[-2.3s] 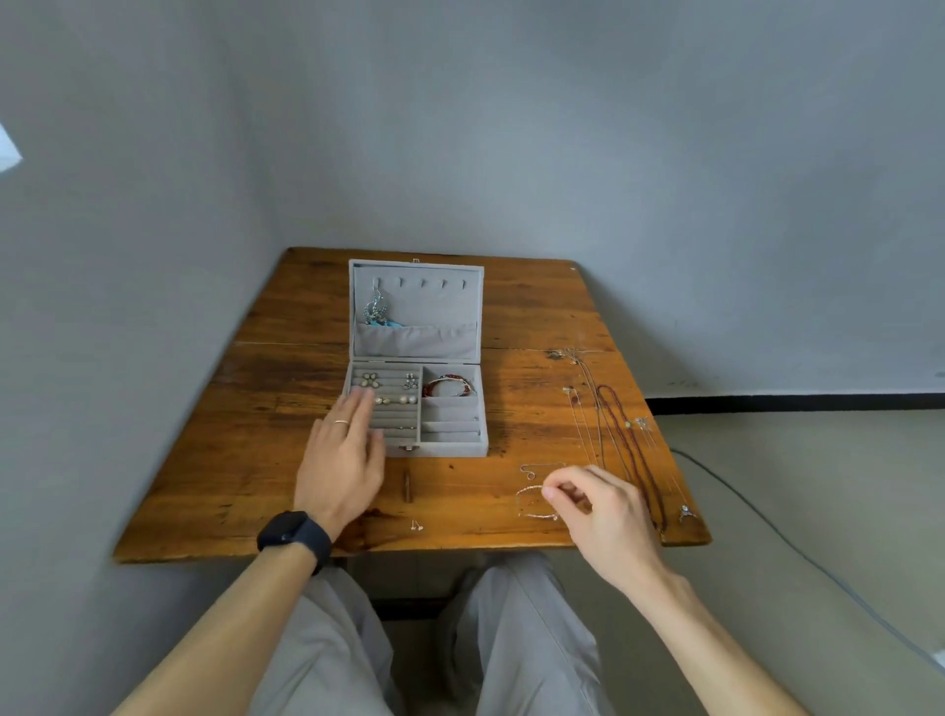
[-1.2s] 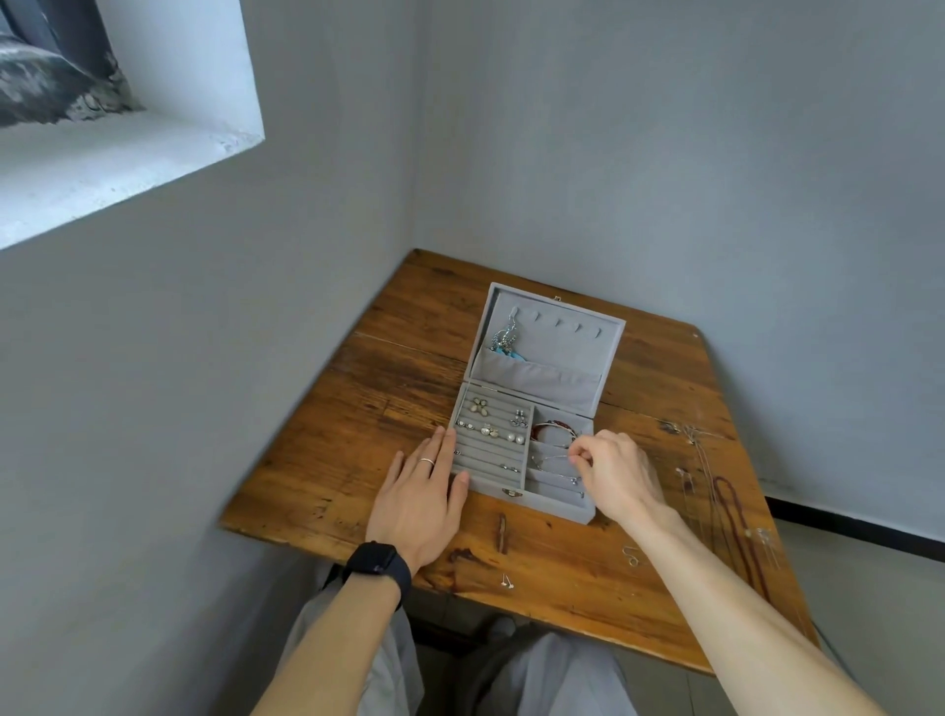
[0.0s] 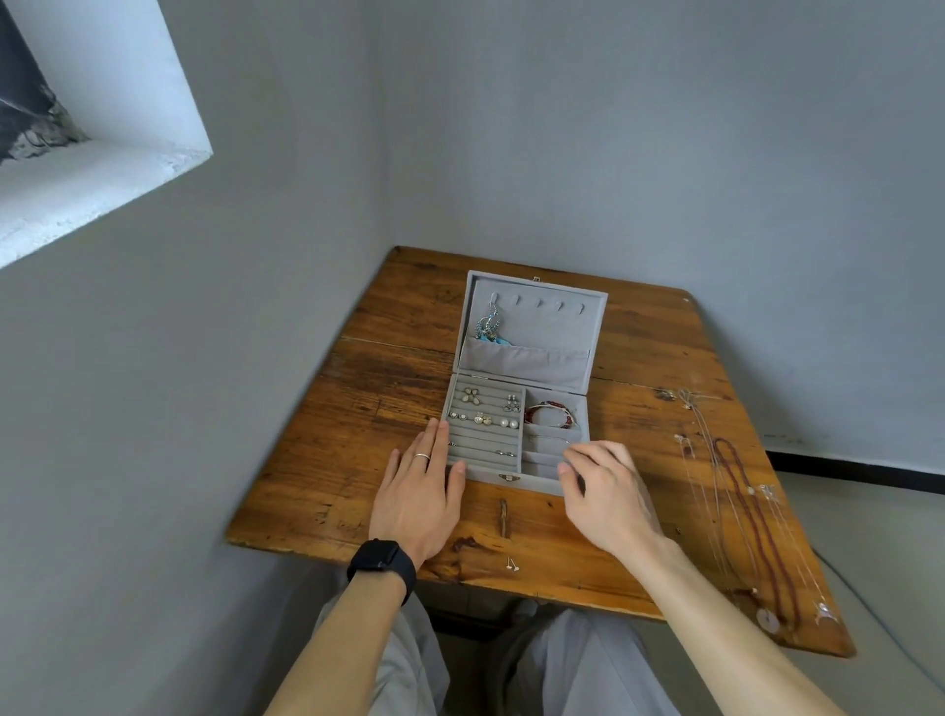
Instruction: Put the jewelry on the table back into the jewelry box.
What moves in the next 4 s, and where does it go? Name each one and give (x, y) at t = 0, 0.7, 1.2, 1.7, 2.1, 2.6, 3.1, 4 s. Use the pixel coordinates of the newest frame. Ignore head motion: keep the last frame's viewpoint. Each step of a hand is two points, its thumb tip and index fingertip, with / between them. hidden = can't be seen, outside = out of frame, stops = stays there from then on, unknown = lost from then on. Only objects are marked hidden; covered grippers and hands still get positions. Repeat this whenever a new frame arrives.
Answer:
thin silver chain necklace with oval pendant: (700, 509) (700, 509) (700, 509) (700, 509) (719, 559) (731, 648) (701, 582) (546, 422)
left hand: (457, 461)/(440, 417) (496, 467)/(478, 421) (707, 621)/(705, 555) (691, 634)/(699, 571) (710, 603)/(703, 638) (748, 645)/(747, 649) (737, 471)/(736, 486) (497, 327)/(502, 354)
right hand: (565, 465)/(566, 452) (598, 523)/(598, 484) (745, 662)/(756, 625) (721, 643)/(734, 612) (759, 663)/(756, 637) outside outside (624, 528)/(623, 515)

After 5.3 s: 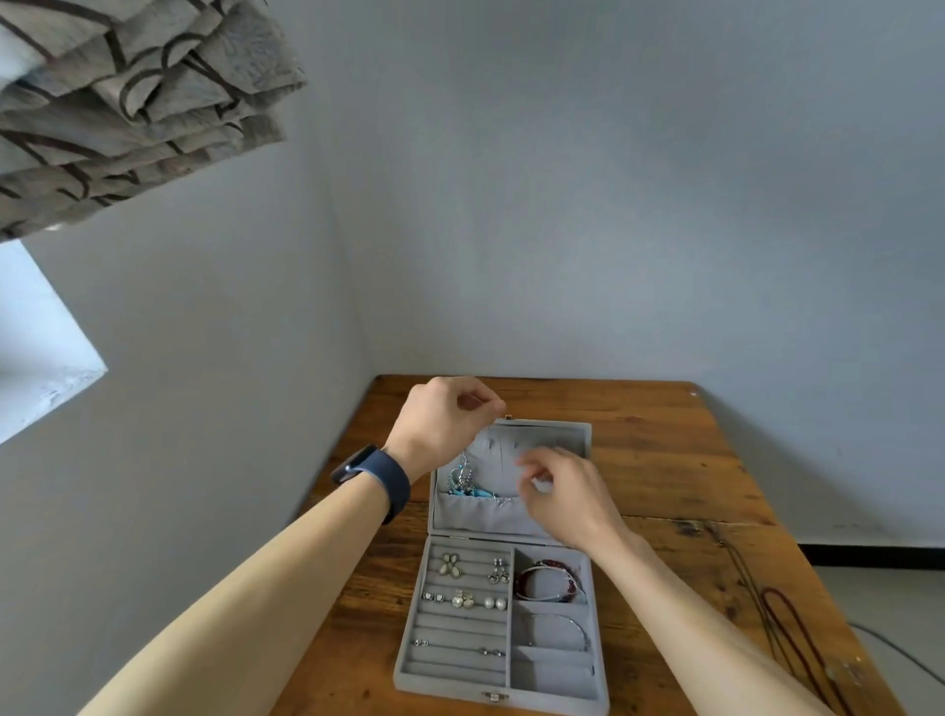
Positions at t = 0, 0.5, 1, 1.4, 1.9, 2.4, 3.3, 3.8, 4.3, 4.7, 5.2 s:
thin silver chain necklace with oval pendant: (499, 458) (501, 447) (494, 421) (495, 460) (490, 461) (488, 469) stops
brown cord necklace with round pendant: (750, 593) (750, 593) (750, 593) (750, 593) (750, 593) (750, 593) (750, 593) (750, 593) (752, 620) (740, 626) outside
left hand: (498, 400)/(498, 406) (496, 415)/(496, 419) (483, 382)/(486, 385) (484, 439)/(483, 443) (477, 430)/(472, 433) (475, 445)/(474, 444) outside/(629, 701) outside outside outside outside
right hand: (524, 478)/(515, 459) (510, 429)/(506, 430) (509, 394)/(505, 395) (509, 447)/(511, 447) (503, 438)/(509, 443) (508, 464)/(509, 464) outside outside outside outside outside

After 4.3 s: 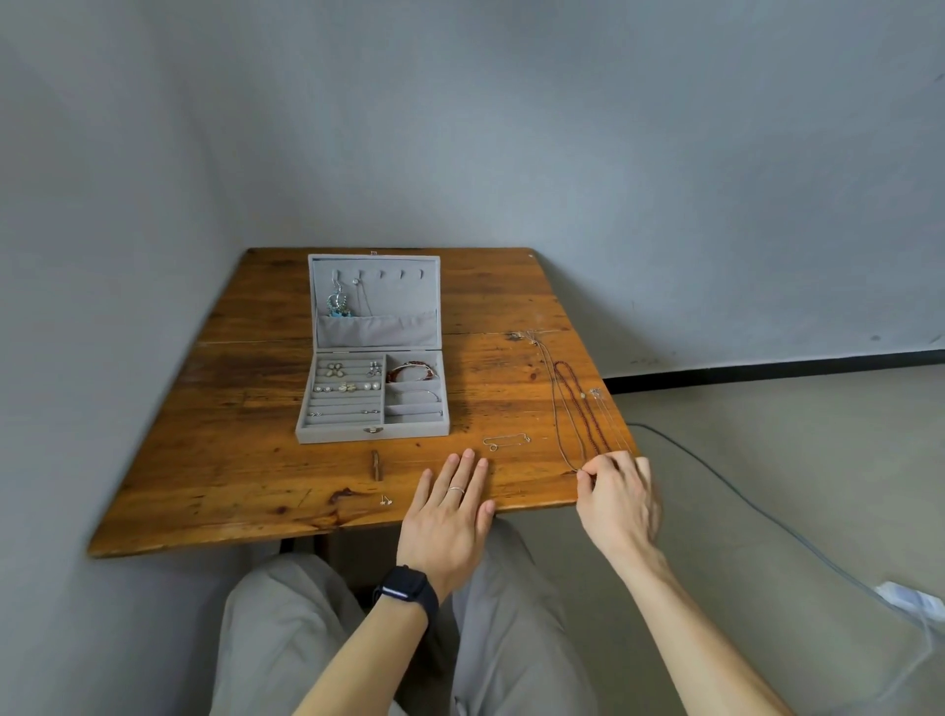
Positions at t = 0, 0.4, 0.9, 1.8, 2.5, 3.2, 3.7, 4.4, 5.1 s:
brown cord necklace with round pendant: (563, 409) (558, 410) (594, 486) (391, 367) (342, 235) (376, 235) (380, 241) (378, 294) (376, 278)
left hand: (488, 497)/(480, 453) (517, 469)/(507, 468) (575, 407)/(576, 407) (300, 293)/(306, 320) (260, 143)/(272, 171) (350, 137)/(353, 154) (361, 167)/(363, 186) (374, 251)/(372, 255) (380, 234)/(371, 243)
right hand: (585, 475)/(587, 476) (581, 460)/(581, 466) (621, 552)/(626, 562) (490, 412)/(487, 407) (400, 294)/(397, 299) (386, 303)/(387, 280) (389, 275)/(391, 287) (400, 304)/(395, 300) (381, 259)/(376, 257)

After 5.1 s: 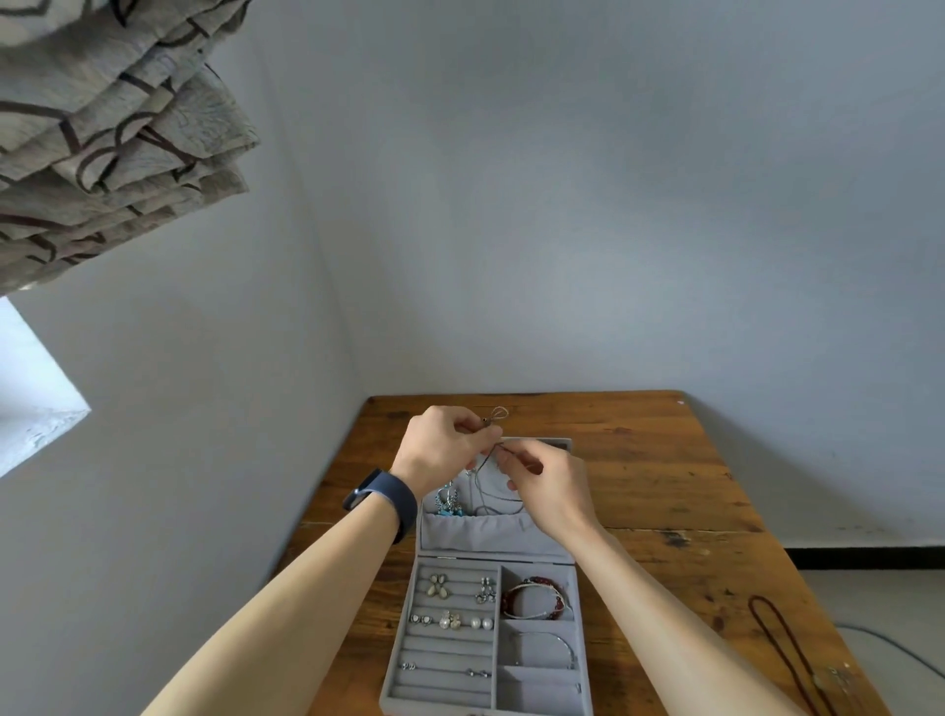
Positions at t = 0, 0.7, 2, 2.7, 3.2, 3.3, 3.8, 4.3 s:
brown cord necklace with round pendant: (493, 472) (503, 489) stops
left hand: (500, 425)/(488, 434) (483, 488)/(474, 487) (506, 520)/(497, 513) (485, 509)/(472, 435) (488, 497)/(468, 422) (490, 496)/(472, 425) outside/(610, 636) outside
right hand: (500, 452)/(493, 449) (514, 465)/(516, 460) (536, 528)/(531, 513) (550, 544)/(549, 501) (571, 563)/(581, 499) (576, 572)/(584, 507) outside outside

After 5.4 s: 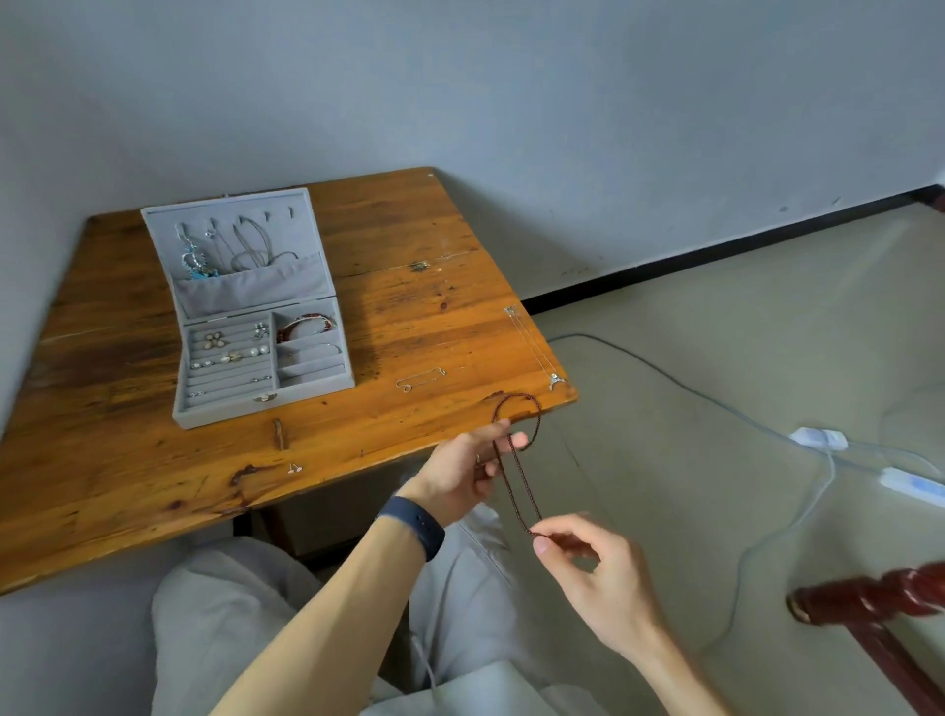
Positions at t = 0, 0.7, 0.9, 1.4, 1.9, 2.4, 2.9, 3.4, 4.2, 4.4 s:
dark red cord necklace: (517, 458) (419, 432) (390, 415) (352, 399) (303, 286) (259, 205) (284, 218) (263, 233) (283, 252) (279, 253)
left hand: (508, 427)/(509, 430) (361, 345)/(362, 361) (317, 325)/(306, 343) (221, 328)/(217, 342) (171, 202)/(165, 212) (186, 63)/(185, 76) (245, 85)/(241, 96) (227, 116)/(221, 125) (261, 203)/(261, 215) (251, 209)/(247, 215)
right hand: (542, 546)/(534, 539) (495, 511)/(495, 487) (462, 508)/(462, 482) (457, 460)/(452, 456) (374, 311)/(369, 304) (304, 238)/(304, 239) (305, 256)/(295, 241) (291, 273)/(291, 270) (281, 215)/(285, 217) (276, 211)/(283, 216)

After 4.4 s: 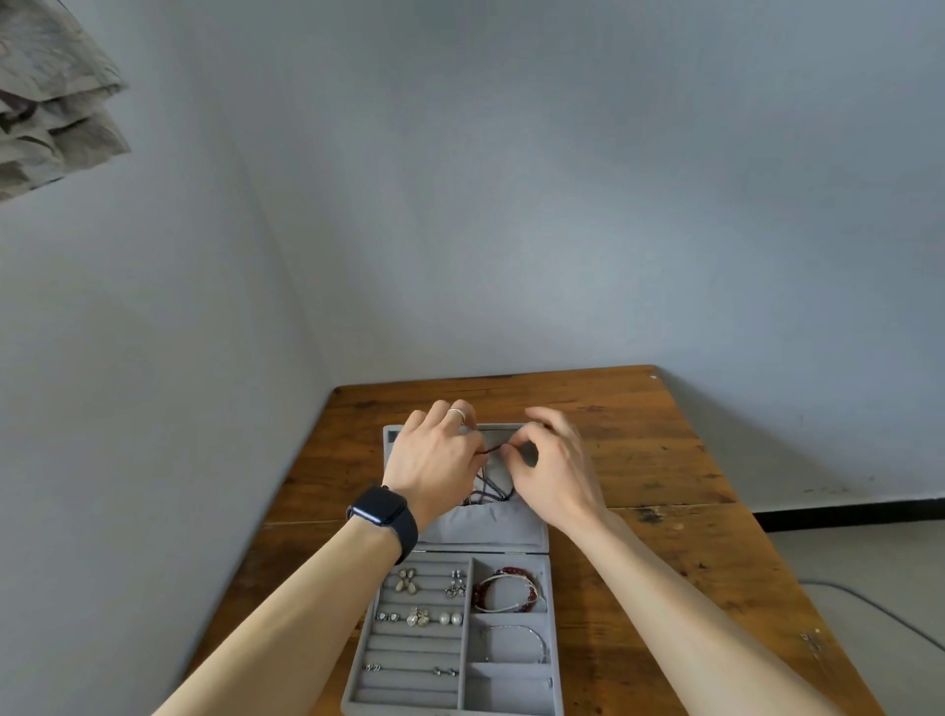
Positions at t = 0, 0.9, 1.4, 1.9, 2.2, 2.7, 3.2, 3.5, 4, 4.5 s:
silver chain necklace with fishtail pendant: (827, 664) (827, 664) (827, 664) (827, 664) (827, 664) (827, 664) (827, 664) (827, 664) (852, 696) outside
left hand: (484, 446)/(476, 446) (490, 459)/(460, 426) (487, 460)/(471, 402) (490, 461)/(474, 413) (490, 460)/(469, 412) (484, 457)/(461, 410) (573, 572)/(553, 497) outside outside outside
right hand: (507, 447)/(511, 450) (501, 475)/(507, 472) (505, 470)/(535, 428) (515, 484)/(530, 457) (513, 484)/(531, 453) (510, 477)/(524, 445) (641, 666)/(631, 617) outside outside outside

